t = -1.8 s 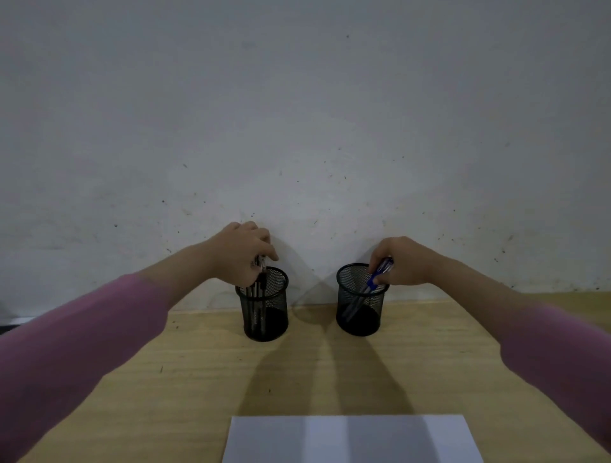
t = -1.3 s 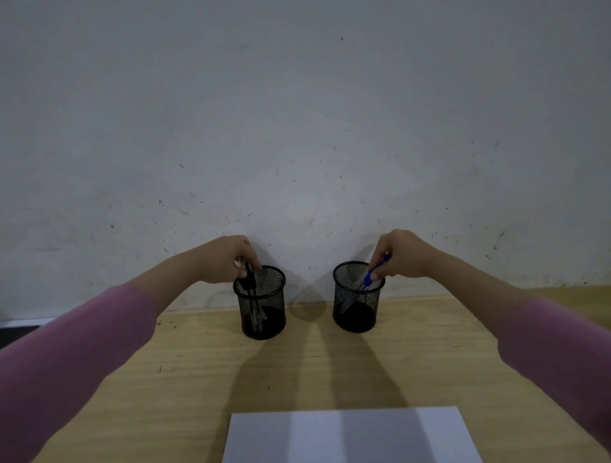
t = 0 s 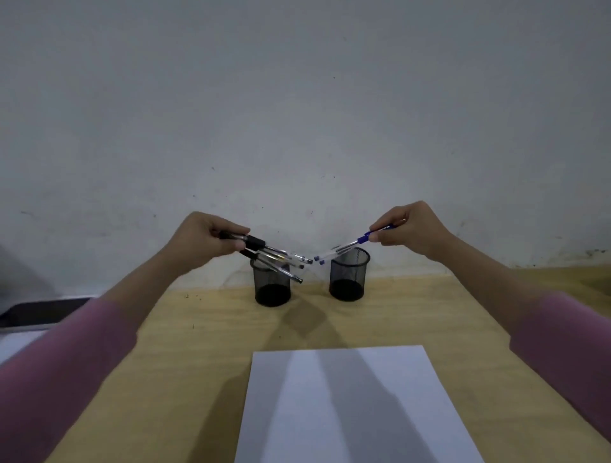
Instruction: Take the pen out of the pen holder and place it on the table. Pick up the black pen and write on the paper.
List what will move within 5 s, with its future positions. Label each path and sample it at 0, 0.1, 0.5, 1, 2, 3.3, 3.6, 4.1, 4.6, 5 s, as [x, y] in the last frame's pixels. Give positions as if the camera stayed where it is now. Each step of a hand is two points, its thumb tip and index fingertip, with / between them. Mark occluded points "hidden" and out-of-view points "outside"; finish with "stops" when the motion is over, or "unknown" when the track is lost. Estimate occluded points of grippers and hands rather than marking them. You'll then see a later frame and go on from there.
bunch of black pens: [267, 253] [279, 280] [288, 317] [296, 317] [285, 313] stops
pair of blue pens: [359, 242] [358, 267] [351, 312] [347, 307] [363, 311] stops
black gel pen: hidden hidden hidden hidden [249, 316] [311, 283] [389, 249] [335, 306] [299, 326] [294, 330]
clear pen cap with black clip: hidden hidden hidden hidden hidden [285, 309] [247, 341] [260, 335] [256, 329] [256, 329]
left hand: [241, 248]/[247, 229] [253, 279]/[258, 261] [269, 314]/[274, 302] [274, 316]/[271, 291] [257, 361]/[260, 346] [282, 308]/[288, 309] [242, 342]/[247, 344] [257, 332]/[258, 320] [256, 370]/[259, 356] [255, 369]/[257, 354]
right hand: [372, 239]/[372, 230] [372, 265]/[373, 257] [364, 317]/[367, 310] [360, 319]/[358, 309] [264, 328]/[266, 330] [308, 277]/[300, 285] [382, 245]/[374, 250] [313, 299]/[309, 304] [270, 325]/[281, 332] [271, 333]/[278, 337]

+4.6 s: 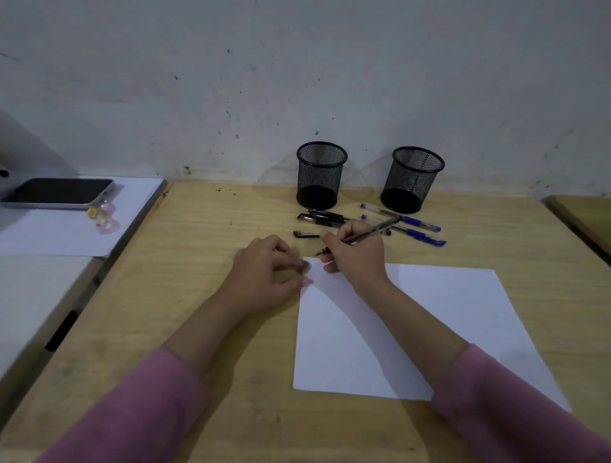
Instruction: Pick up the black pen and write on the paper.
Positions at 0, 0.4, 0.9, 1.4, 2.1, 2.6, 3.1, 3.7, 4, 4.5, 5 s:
black gel pen: [359, 236] [351, 240] [347, 239] [351, 238] [355, 237] [371, 235] [372, 223] [380, 208] [393, 199] [440, 204] outside
clear pen cap with black clip: [305, 235] [305, 235] [305, 235] [305, 235] [305, 235] [305, 235] [308, 236] [320, 211] [334, 201] [402, 202] hidden
left hand: [312, 278]/[309, 263] [310, 277]/[306, 260] [309, 278]/[304, 257] [310, 277]/[305, 256] [309, 277]/[305, 256] [307, 276]/[305, 258] [306, 233]/[306, 228] [327, 213]/[332, 207] [333, 205]/[341, 196] [395, 203]/[402, 198] outside
right hand: [322, 232]/[338, 241] [322, 241]/[333, 245] [318, 242]/[330, 246] [319, 242]/[331, 246] [323, 242]/[336, 244] [336, 229]/[348, 237] [344, 205]/[343, 213] [361, 200]/[359, 207] [368, 192]/[371, 198] [438, 210]/[445, 193] outside

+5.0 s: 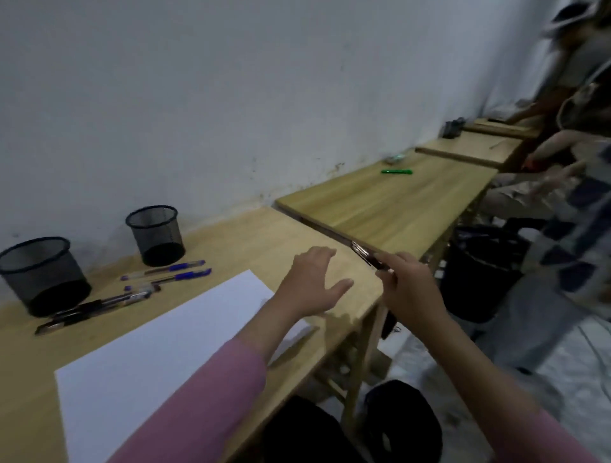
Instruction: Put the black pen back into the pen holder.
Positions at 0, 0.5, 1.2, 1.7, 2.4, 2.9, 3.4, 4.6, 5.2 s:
black gel pen: [374, 261] [434, 364] hidden hidden hidden hidden hidden hidden hidden
black gel pen: hidden hidden hidden hidden [92, 306] [88, 308] [80, 298] [152, 223] [148, 299]
clear pen cap with black clip: hidden hidden hidden hidden hidden hidden [29, 324] [13, 357] [29, 357]
left hand: [351, 278]/[335, 248] [375, 302]/[379, 280] [380, 302]/[380, 280] [325, 285]/[314, 253] [60, 389]/[55, 358] [56, 391]/[65, 358] [30, 338]/[19, 313] [16, 353]/[8, 350] [72, 373]/[66, 365]
right hand: [382, 272]/[374, 258] [432, 355]/[437, 321] [427, 347]/[443, 319] [347, 266]/[346, 249] [93, 306]/[86, 308] [96, 306]/[91, 307] [89, 291]/[82, 294] [121, 225]/[117, 232] [112, 313]/[120, 318]

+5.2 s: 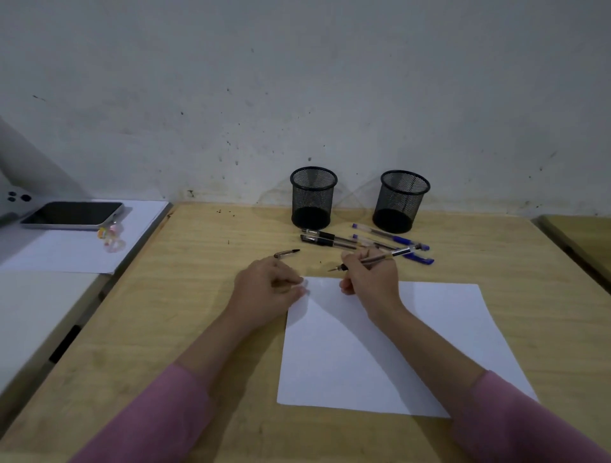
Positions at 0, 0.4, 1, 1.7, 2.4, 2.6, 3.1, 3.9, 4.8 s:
black gel pen: [374, 259] [362, 251] [337, 256] [336, 258] [334, 256] [335, 256] [338, 256] [358, 247] [376, 212]
clear pen cap with black clip: [286, 253] [286, 253] [286, 253] [286, 253] [286, 253] [286, 253] [286, 253] [286, 252] [320, 224]
left hand: [305, 283]/[303, 274] [310, 296]/[302, 279] [305, 314]/[297, 281] [302, 312]/[295, 279] [299, 317]/[295, 278] [300, 317]/[296, 278] [299, 317]/[296, 277] [286, 254]/[285, 241] [320, 227]/[326, 216]
right hand: [345, 254]/[347, 262] [322, 259]/[331, 258] [301, 257]/[315, 262] [306, 261]/[316, 264] [306, 262]/[317, 264] [307, 260]/[318, 263] [310, 261]/[321, 264] [329, 229]/[332, 232] [342, 209]/[350, 215]

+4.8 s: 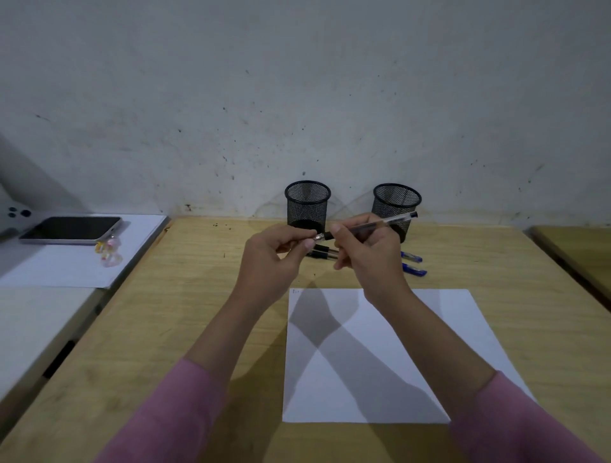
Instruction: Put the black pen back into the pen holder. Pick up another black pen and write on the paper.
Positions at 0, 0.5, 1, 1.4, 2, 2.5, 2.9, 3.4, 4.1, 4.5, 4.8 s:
black gel pen: [366, 226] [367, 220] [350, 214] [347, 159] [320, 198] stops
black gel pen with barcode label: hidden hidden hidden [334, 255] [334, 255] [327, 249] [330, 258] [322, 233] [351, 219] [333, 225] [318, 225]
clear pen cap with black clip: [311, 239] [314, 232] [313, 222] [347, 125] [332, 172] hidden hidden hidden hidden hidden hidden
clear pen cap with black clip: hidden hidden hidden hidden hidden hidden [301, 256] [290, 250] [310, 238] [300, 246] [291, 248]
left hand: [311, 241]/[316, 231] [309, 233]/[314, 225] [307, 221]/[311, 218] [308, 186]/[282, 164] [311, 193]/[291, 189] [306, 219]/[287, 202] [284, 279]/[282, 264] [295, 250]/[299, 243] [313, 238]/[320, 249] [303, 246]/[309, 255] [296, 249]/[301, 259]
right hand: [332, 224]/[340, 230] [331, 220]/[337, 224] [335, 224]/[338, 210] [336, 153]/[350, 101] [323, 172]/[332, 168] [328, 246]/[326, 246] [328, 253]/[326, 251] [338, 226]/[338, 219] [335, 218]/[325, 227] [324, 225]/[313, 230] [311, 226]/[301, 232]

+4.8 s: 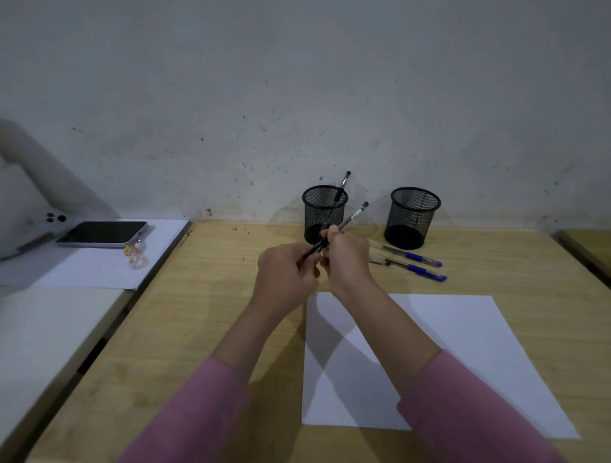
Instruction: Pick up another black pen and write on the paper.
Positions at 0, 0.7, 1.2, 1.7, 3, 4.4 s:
black gel pen with barcode label: [336, 230] [386, 215] [378, 256] [364, 271] [359, 273] [380, 263]
clear pen cap with black clip: [309, 253] [290, 267] [308, 267] stops
left hand: [314, 254]/[319, 263] [293, 267]/[298, 264] [309, 269]/[304, 256] [321, 307]/[312, 289] [322, 311]/[314, 289] [314, 288]/[309, 271]
right hand: [329, 230]/[319, 236] [368, 219]/[361, 224] [350, 255]/[354, 259] [330, 271]/[340, 277] [331, 280]/[342, 282] [341, 248]/[351, 261]

